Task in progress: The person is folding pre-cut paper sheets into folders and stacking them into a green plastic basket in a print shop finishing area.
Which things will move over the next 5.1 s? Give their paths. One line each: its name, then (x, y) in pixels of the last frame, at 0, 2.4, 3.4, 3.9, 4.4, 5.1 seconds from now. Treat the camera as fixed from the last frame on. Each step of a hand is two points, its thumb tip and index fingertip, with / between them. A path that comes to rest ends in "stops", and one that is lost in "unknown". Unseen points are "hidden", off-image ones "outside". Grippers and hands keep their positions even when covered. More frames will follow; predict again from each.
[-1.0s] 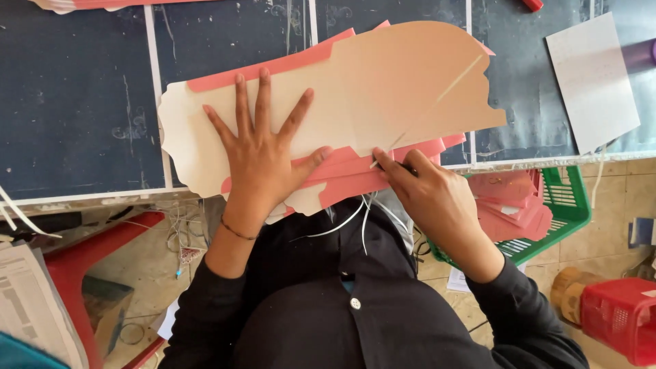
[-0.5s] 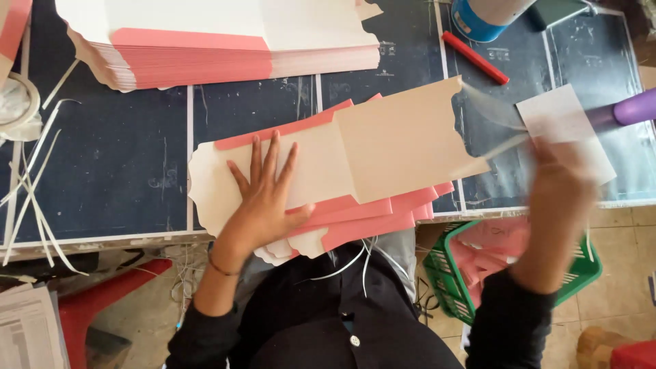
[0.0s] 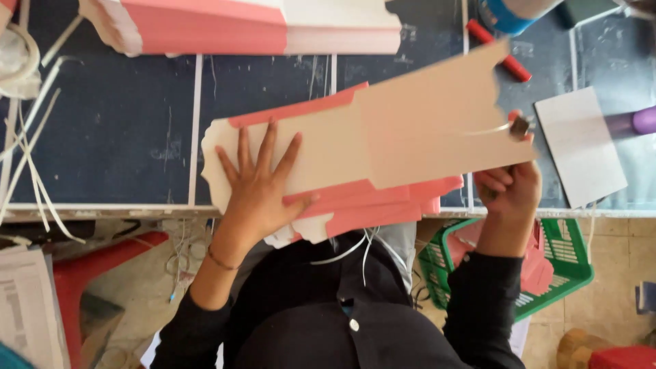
pink and cream die-cut folder sheet: (246, 12) (331, 145) (340, 148) (343, 147) (345, 145) (332, 150)
small dark cutter tool: (520, 127) hidden (411, 200) (472, 171) (524, 145) (379, 138)
bunch of white tape backing strips: (490, 130) hidden (403, 161) (396, 164) (511, 109) (414, 130)
left hand: (320, 199)/(301, 135) (319, 188)/(318, 182) (325, 189)/(329, 171) (321, 191)/(330, 171) (306, 198)/(278, 137) (298, 181)/(311, 144)

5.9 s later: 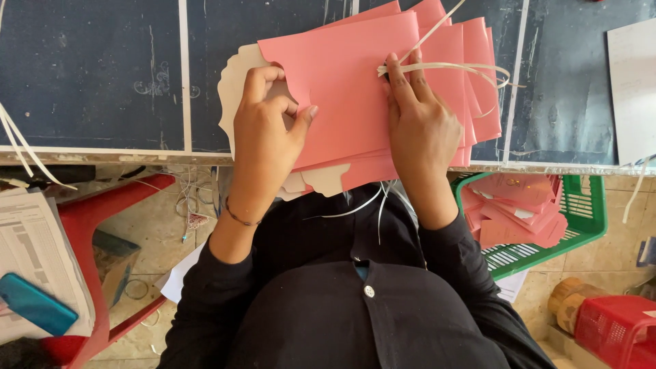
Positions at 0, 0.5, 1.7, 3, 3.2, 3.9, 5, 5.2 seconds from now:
pink and cream die-cut folder sheet: hidden hidden (364, 83) (376, 80) (372, 85) (322, 84) (320, 95) (317, 90)
small dark cutter tool: hidden hidden hidden hidden (571, 80) (383, 65) hidden hidden
bunch of white tape backing strips: (436, 66) (434, 66) outside (544, 31) (558, 36) (436, 45) (400, 65) (400, 61)
left hand: (313, 109)/(294, 124) (284, 17)/outside (349, 131)/(358, 105) (325, 144)/(325, 75) (326, 142)/(309, 72) (291, 98)/(301, 64) unknown
right hand: (392, 81)/(393, 59) (387, 84)/(392, 62) (392, 53)/(390, 28) outside (603, 52)/(585, 31) (388, 70)/(385, 43) (374, 88)/(371, 59) (374, 90)/(370, 58)

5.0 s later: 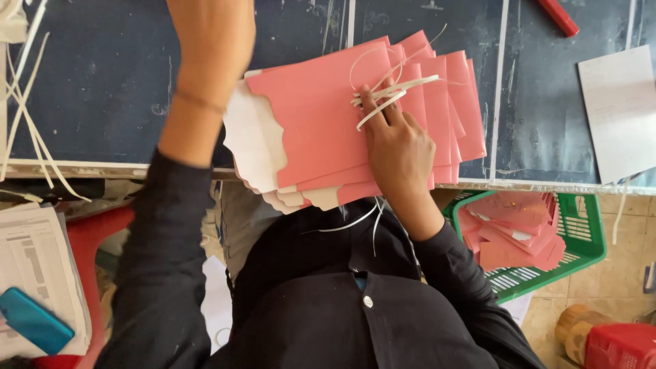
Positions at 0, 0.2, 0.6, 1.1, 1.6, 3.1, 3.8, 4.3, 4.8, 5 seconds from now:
pink and cream die-cut folder sheet: hidden hidden (358, 91) (349, 104) (357, 101) (399, 99) (326, 119) (325, 119) stops
bunch of white tape backing strips: (390, 92) (389, 88) (547, 34) (396, 62) (426, 83) hidden (424, 88) stops
right hand: (367, 112)/(363, 86) (366, 114)/(362, 86) (502, 87)/(493, 90) (372, 81)/(365, 63) (403, 135)/(392, 117) (521, 86)/(519, 54) (380, 103)/(378, 82) (375, 106)/(376, 84) (375, 111)/(376, 86) (374, 112)/(376, 88)

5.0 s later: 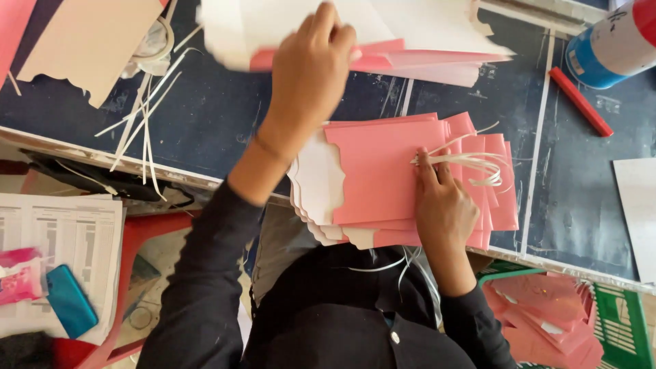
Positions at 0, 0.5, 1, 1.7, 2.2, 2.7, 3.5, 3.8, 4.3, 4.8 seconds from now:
pink and cream die-cut folder sheet: (354, 26) (405, 154) (407, 165) (408, 170) (416, 168) (420, 166) (380, 169) (374, 173) (368, 173) (368, 175)
bunch of white tape backing strips: (466, 161) (617, 166) (482, 137) (481, 203) (487, 202) outside (482, 156) (471, 156) (462, 155) (459, 157)
left hand: (349, 45)/(336, 56) (381, 209)/(374, 205) (380, 215)/(377, 212) (390, 206)/(385, 185) (384, 209)/(386, 188) (369, 215)/(368, 151) (377, 197)/(364, 147) (333, 159)/(336, 184) (348, 183)/(330, 195) (349, 182)/(342, 168)
right hand: (418, 170)/(423, 150) (619, 159)/(620, 143) (430, 146)/(428, 130) (447, 235)/(440, 213) (444, 232)/(441, 210) outside (434, 164)/(434, 142) (423, 162)/(426, 142) (416, 163)/(421, 145) (414, 167)/(420, 147)

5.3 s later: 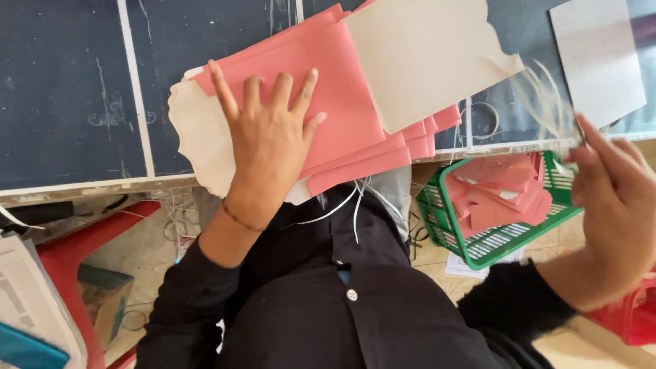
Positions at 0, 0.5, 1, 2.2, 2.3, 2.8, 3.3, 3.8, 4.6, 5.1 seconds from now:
pink and cream die-cut folder sheet: (302, 108) (290, 112) (298, 109) (286, 115) (286, 115) hidden hidden hidden hidden hidden
pink and cream die-cut folder sheet: (420, 64) (420, 64) (420, 64) outside outside (317, 92) (328, 99) (322, 92) (340, 79) (375, 71)
small dark cutter tool: (580, 133) (502, 165) (535, 149) (653, 120) (605, 116) (566, 40) (478, 103) (412, 150) hidden hidden
bunch of white tape backing strips: (545, 108) (457, 169) hidden hidden hidden hidden hidden hidden hidden hidden
bunch of white tape backing strips: hidden hidden hidden hidden hidden hidden (340, 28) (428, 81) (650, 27) (519, 29)
left hand: (321, 117)/(314, 70) (337, 118)/(341, 32) (336, 117)/(334, 29) (346, 134)/(333, 91) (349, 162)/(353, 147) (319, 152)/(314, 106) (336, 148)/(332, 103) (336, 142)/(329, 94) (297, 156)/(258, 82) (335, 142)/(297, 72)
right hand: (578, 151)/(576, 117) (472, 160)/(491, 184) (502, 139)/(517, 159) outside outside (544, 70)/(570, 22) (358, 42)/(346, 15) (389, 152)/(378, 132) (651, 46)/(646, 27) (474, 51)/(468, 45)

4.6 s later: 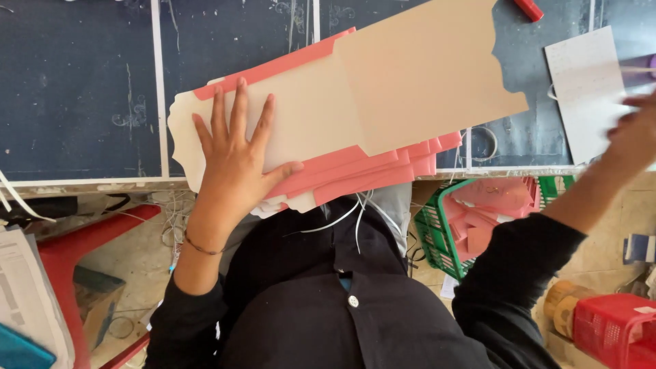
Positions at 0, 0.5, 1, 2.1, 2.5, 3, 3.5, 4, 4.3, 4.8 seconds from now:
pink and cream die-cut folder sheet: (348, 97) (382, 92) (309, 113) (308, 118) (299, 122) hidden hidden hidden hidden hidden
pink and cream die-cut folder sheet: hidden hidden hidden hidden outside (333, 100) (324, 106) (324, 105) (327, 106) (339, 98)
small dark cutter tool: hidden hidden (357, 85) hidden hidden hidden hidden (410, 158) (407, 167) (437, 152)
bunch of white tape backing strips: (630, 70) (513, 63) (375, 56) (361, 73) (358, 75) (569, 23) (378, 21) (391, 128) (395, 133) (596, 79)
left hand: (304, 166)/(273, 96) (340, 155)/(309, 89) (277, 139)/(272, 134) (263, 78)/(235, 30) outside (312, 152)/(309, 147) (318, 146)/(317, 116) (318, 146)/(318, 114) (318, 146)/(320, 115) (305, 155)/(281, 95)
right hand: (632, 87)/(627, 70) (471, 80)/(467, 75) (363, 92)/(356, 71) (355, 96)/(353, 77) (351, 101)/(351, 78) (575, 47)/(585, 21) (358, 60)/(352, 40) (384, 163)/(378, 143) (384, 169)/(376, 147) (652, 94)/(642, 99)

